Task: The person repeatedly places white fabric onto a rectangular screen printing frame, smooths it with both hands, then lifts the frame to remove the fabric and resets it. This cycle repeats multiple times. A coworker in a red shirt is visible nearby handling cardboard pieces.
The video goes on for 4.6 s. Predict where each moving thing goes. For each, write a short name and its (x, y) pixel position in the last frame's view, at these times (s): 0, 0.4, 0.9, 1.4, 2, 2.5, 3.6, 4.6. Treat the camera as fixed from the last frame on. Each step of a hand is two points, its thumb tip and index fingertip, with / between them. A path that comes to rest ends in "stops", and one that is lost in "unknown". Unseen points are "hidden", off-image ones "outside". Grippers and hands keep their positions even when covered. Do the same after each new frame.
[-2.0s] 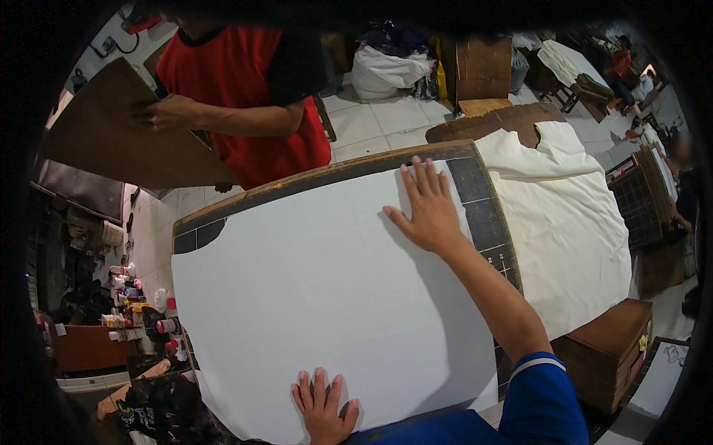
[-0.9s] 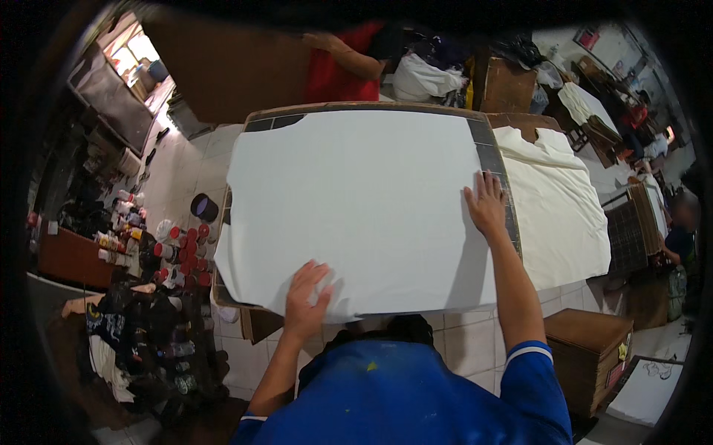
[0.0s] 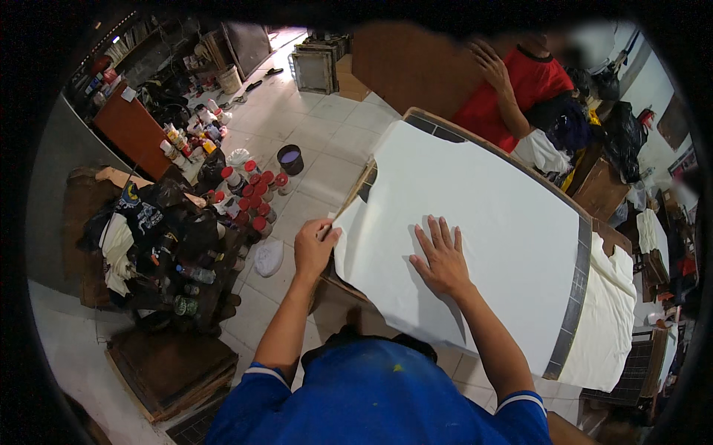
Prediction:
white fabric shirt panel: (468, 239) (467, 237) (462, 231) (456, 233) (444, 237) (494, 271) (494, 271) hidden
left hand: (336, 229)/(330, 221) (333, 228)/(330, 227) (335, 232)/(327, 217) (329, 240)/(327, 242) (307, 256)/(304, 247) (426, 302)/(424, 289) (552, 379)/(556, 369) (577, 375)/(577, 366)
right hand: (412, 258)/(418, 226) (378, 241)/(386, 209) (360, 243)/(365, 210) (356, 243)/(358, 219) (412, 280)/(420, 244) (414, 372)/(403, 357) (525, 374)/(530, 368) (551, 349)/(551, 348)

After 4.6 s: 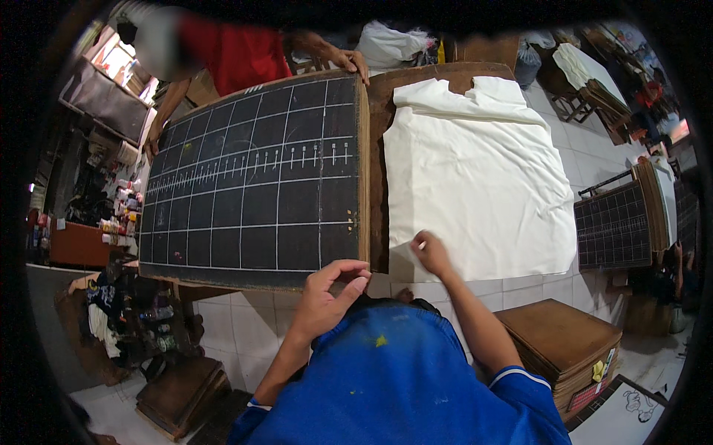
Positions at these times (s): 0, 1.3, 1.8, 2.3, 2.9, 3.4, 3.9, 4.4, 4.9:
white fabric shirt panel: (479, 184) (536, 235) (448, 362) (235, 211) (211, 154) (157, 76) (229, 162) (239, 163) (237, 173)
left hand: (362, 280)/(365, 265) (503, 211)/(515, 211) (321, 251)/(348, 244) (47, 208)/(61, 184) (118, 105)/(130, 108) (85, 135)/(95, 126) (157, 205)/(167, 205) (161, 211)/(168, 216) (156, 231)/(165, 234)
right hand: (413, 243)/(416, 242) (455, 378)/(446, 378) outside unknown

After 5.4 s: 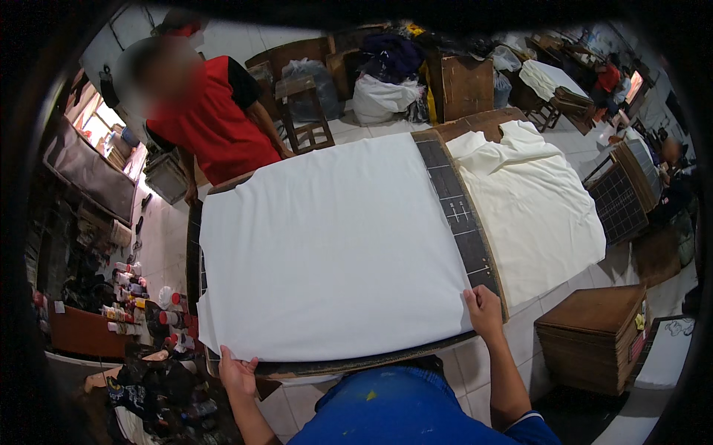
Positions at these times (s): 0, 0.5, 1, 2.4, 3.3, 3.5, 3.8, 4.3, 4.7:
white fabric shirt panel: (329, 254) (333, 261) (333, 265) (325, 271) (325, 272) (328, 271) (330, 272) (337, 264) (347, 263)
left hand: (218, 344)/(230, 339) (220, 359)/(232, 354) (221, 365)/(235, 361) (236, 366)/(250, 364) (241, 367)/(252, 368) (252, 367)/(259, 372) (267, 372)/(270, 374) (277, 381)/(269, 391) (278, 386)/(278, 390)
right hand: (465, 290)/(471, 298) (468, 304)/(472, 313) (470, 311)/(475, 322) (475, 316)/(481, 322) (474, 316)/(480, 323) (474, 328)/(481, 336) (477, 332)/(481, 341) (475, 336)/(477, 346) (480, 337)/(482, 347)

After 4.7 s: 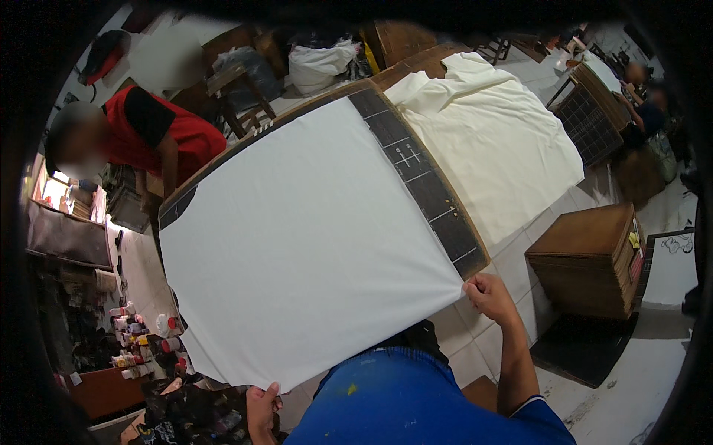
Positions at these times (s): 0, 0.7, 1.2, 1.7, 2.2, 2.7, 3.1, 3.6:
white fabric shirt panel: (306, 239) (306, 238) (302, 239) (298, 238) (295, 241) (292, 245) stops
left hand: (275, 383)/(277, 387) (288, 355)/(285, 355) (294, 328)/(289, 320) (306, 310)/(287, 290) (314, 307)/(288, 285) (316, 309)/(292, 288) stops
right hand: (464, 286)/(469, 295) (437, 244)/(447, 246) (417, 219)/(429, 218) (405, 188)/(416, 191) (390, 165)/(403, 168) (382, 151)/(395, 155) (377, 146)/(384, 140) (329, 144)/(324, 118)

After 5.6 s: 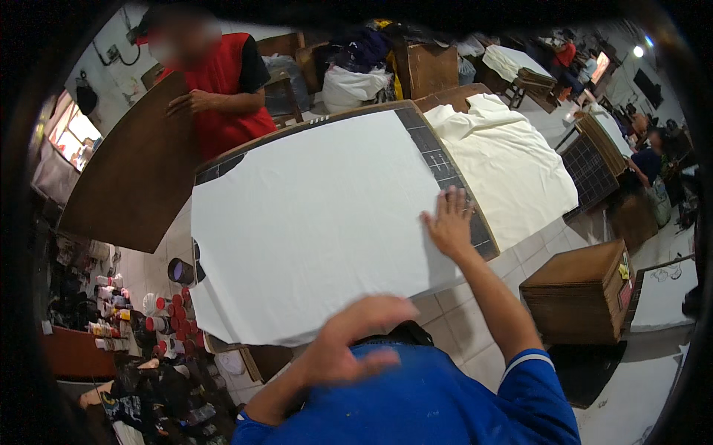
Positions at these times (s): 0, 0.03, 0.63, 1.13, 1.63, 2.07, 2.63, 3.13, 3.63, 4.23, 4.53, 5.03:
white fabric shirt panel: (317, 228) (317, 228) (317, 228) (317, 228) (326, 212) (334, 208) (330, 208) (336, 203) (336, 203) hidden hidden hidden
left hand: (392, 347)/(397, 303) (399, 381)/(415, 338) outside (247, 354)/(245, 349) (211, 310)/(211, 311) (201, 307)/(204, 310) (204, 327)/(203, 323) (283, 349)/(277, 341) (429, 345)/(425, 332) (479, 297)/(479, 282) (483, 250)/(478, 238) (505, 212)/(498, 207)
right hand: (423, 214)/(441, 191) (410, 223)/(427, 196) (383, 191)/(383, 165) (368, 182)/(379, 156) (232, 282)/(221, 252) (224, 267)/(215, 245) (229, 337)/(207, 321) (331, 321)/(303, 303) (454, 324)/(453, 311) (499, 274)/(494, 272) (538, 199)/(535, 199) (546, 153)/(546, 153)

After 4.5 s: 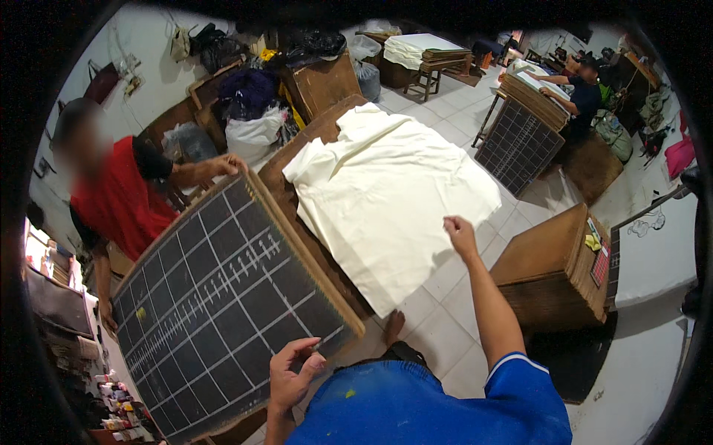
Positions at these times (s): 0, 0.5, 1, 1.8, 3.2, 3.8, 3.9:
white fabric shirt panel: (390, 200) (390, 200) (399, 186) (405, 191) (408, 189) (360, 218) (350, 204)
left hand: (320, 358)/(318, 341) (355, 294)/(350, 286) (371, 267)/(366, 259) (364, 280)/(360, 274) (359, 216)/(360, 218) (352, 180)/(360, 171) (365, 171)/(366, 159)
right hand: (446, 221)/(444, 220) (451, 152)/(452, 151) (453, 152)/(454, 152) (490, 187)/(489, 190) (401, 174)/(402, 162) (502, 319)/(503, 311) (559, 314)/(557, 307)

